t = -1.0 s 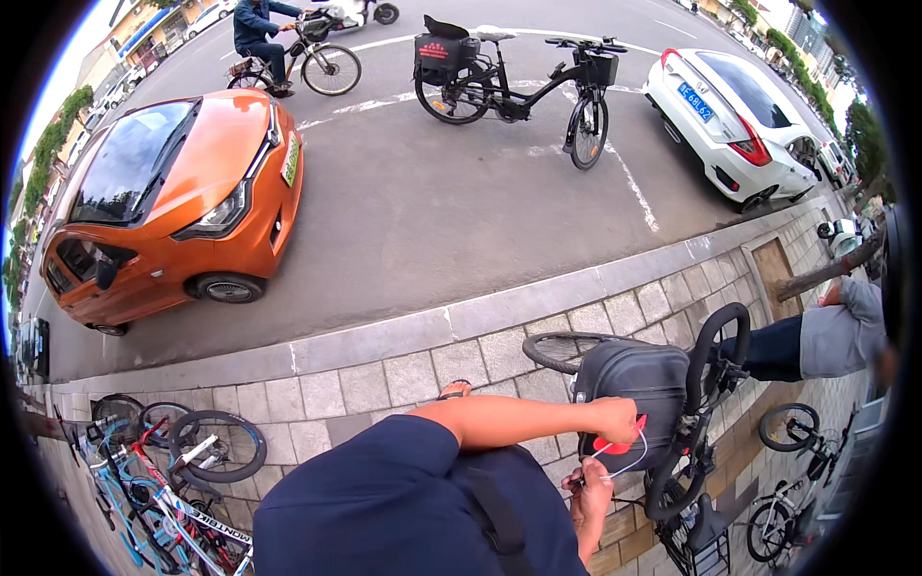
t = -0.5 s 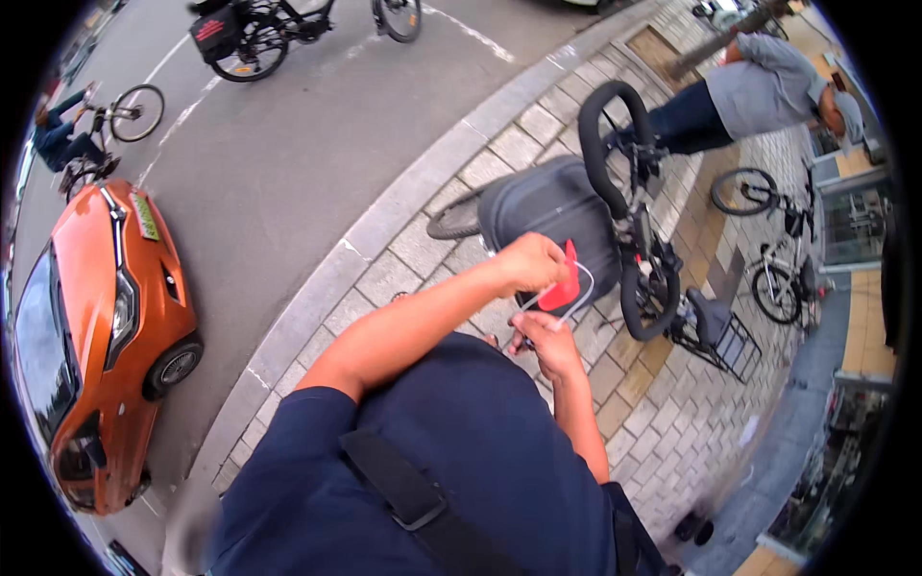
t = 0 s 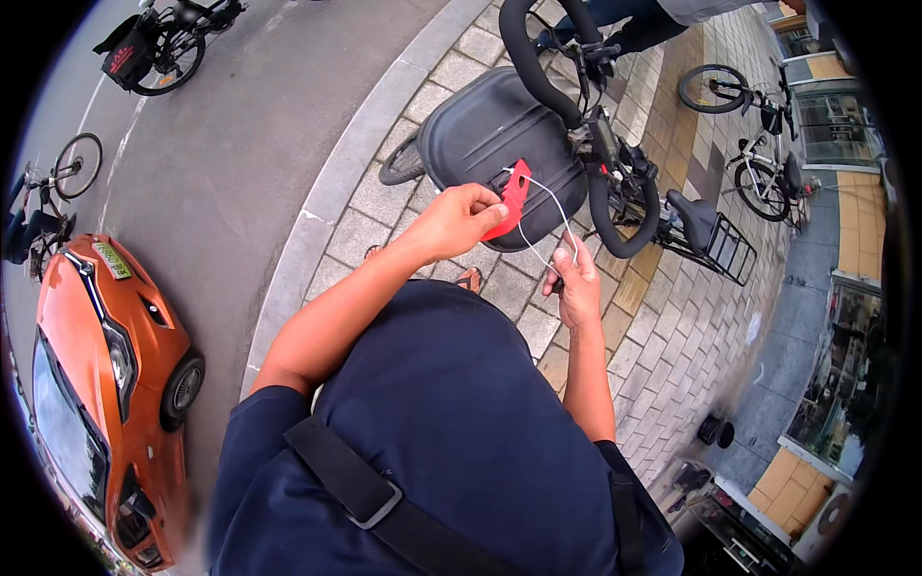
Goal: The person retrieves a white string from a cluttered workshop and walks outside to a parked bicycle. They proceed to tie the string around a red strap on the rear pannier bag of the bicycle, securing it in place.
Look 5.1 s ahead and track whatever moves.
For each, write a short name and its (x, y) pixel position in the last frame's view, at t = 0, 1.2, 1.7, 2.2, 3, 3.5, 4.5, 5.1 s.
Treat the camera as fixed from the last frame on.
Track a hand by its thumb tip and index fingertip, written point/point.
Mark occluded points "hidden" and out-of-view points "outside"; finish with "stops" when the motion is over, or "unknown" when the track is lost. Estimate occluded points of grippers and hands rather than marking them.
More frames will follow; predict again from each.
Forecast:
white string: (556, 206) (548, 197) (513, 235) (540, 210) (482, 221) (482, 221) (482, 221) (505, 192)
red plastic strap: (510, 203) (494, 199) (494, 199) (490, 204) (476, 196) (486, 201) (494, 202) (488, 196)
left hand: (506, 210)/(499, 210) (430, 230)/(427, 210) (447, 244)/(445, 241) (357, 250)/(360, 253) (342, 261)/(345, 268) (342, 264)/(344, 270) (321, 274)/(321, 282) (418, 177)/(415, 171)
right hand: (558, 249)/(552, 238) (575, 253)/(589, 239) (487, 279)/(490, 272) (495, 239)/(501, 240) (477, 224)/(525, 189) (474, 223)/(520, 194) (486, 222)/(520, 195) (516, 205)/(512, 202)

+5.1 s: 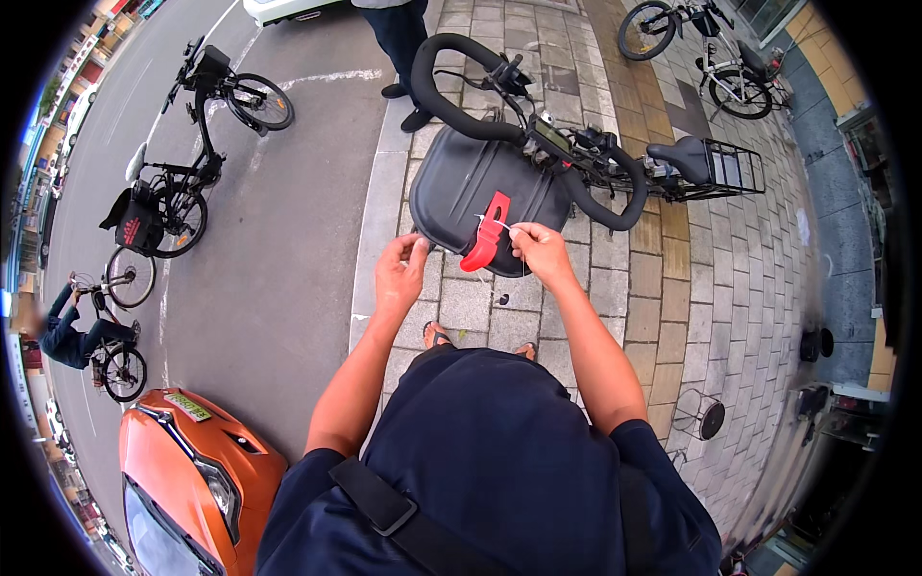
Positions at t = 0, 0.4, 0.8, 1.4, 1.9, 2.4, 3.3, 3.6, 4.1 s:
white string: (501, 225) (500, 219) (467, 212) (458, 221) (460, 223) (466, 220) (483, 220) stops
left hand: (423, 245)/(420, 242) (475, 221)/(476, 209) (453, 212)/(455, 205) (459, 242)/(409, 212) (457, 256)/(448, 238) (464, 264)/(458, 246) (469, 265)/(462, 254) (444, 267)/(447, 260) (398, 310)/(403, 312)
right hand: (513, 231)/(510, 230) (508, 221)/(510, 228) (499, 221)/(505, 213) (483, 260)/(500, 234) (481, 261)/(499, 236) (479, 261)/(498, 236) (521, 258)/(525, 258) (531, 270)/(534, 270) (621, 290)/(613, 288)

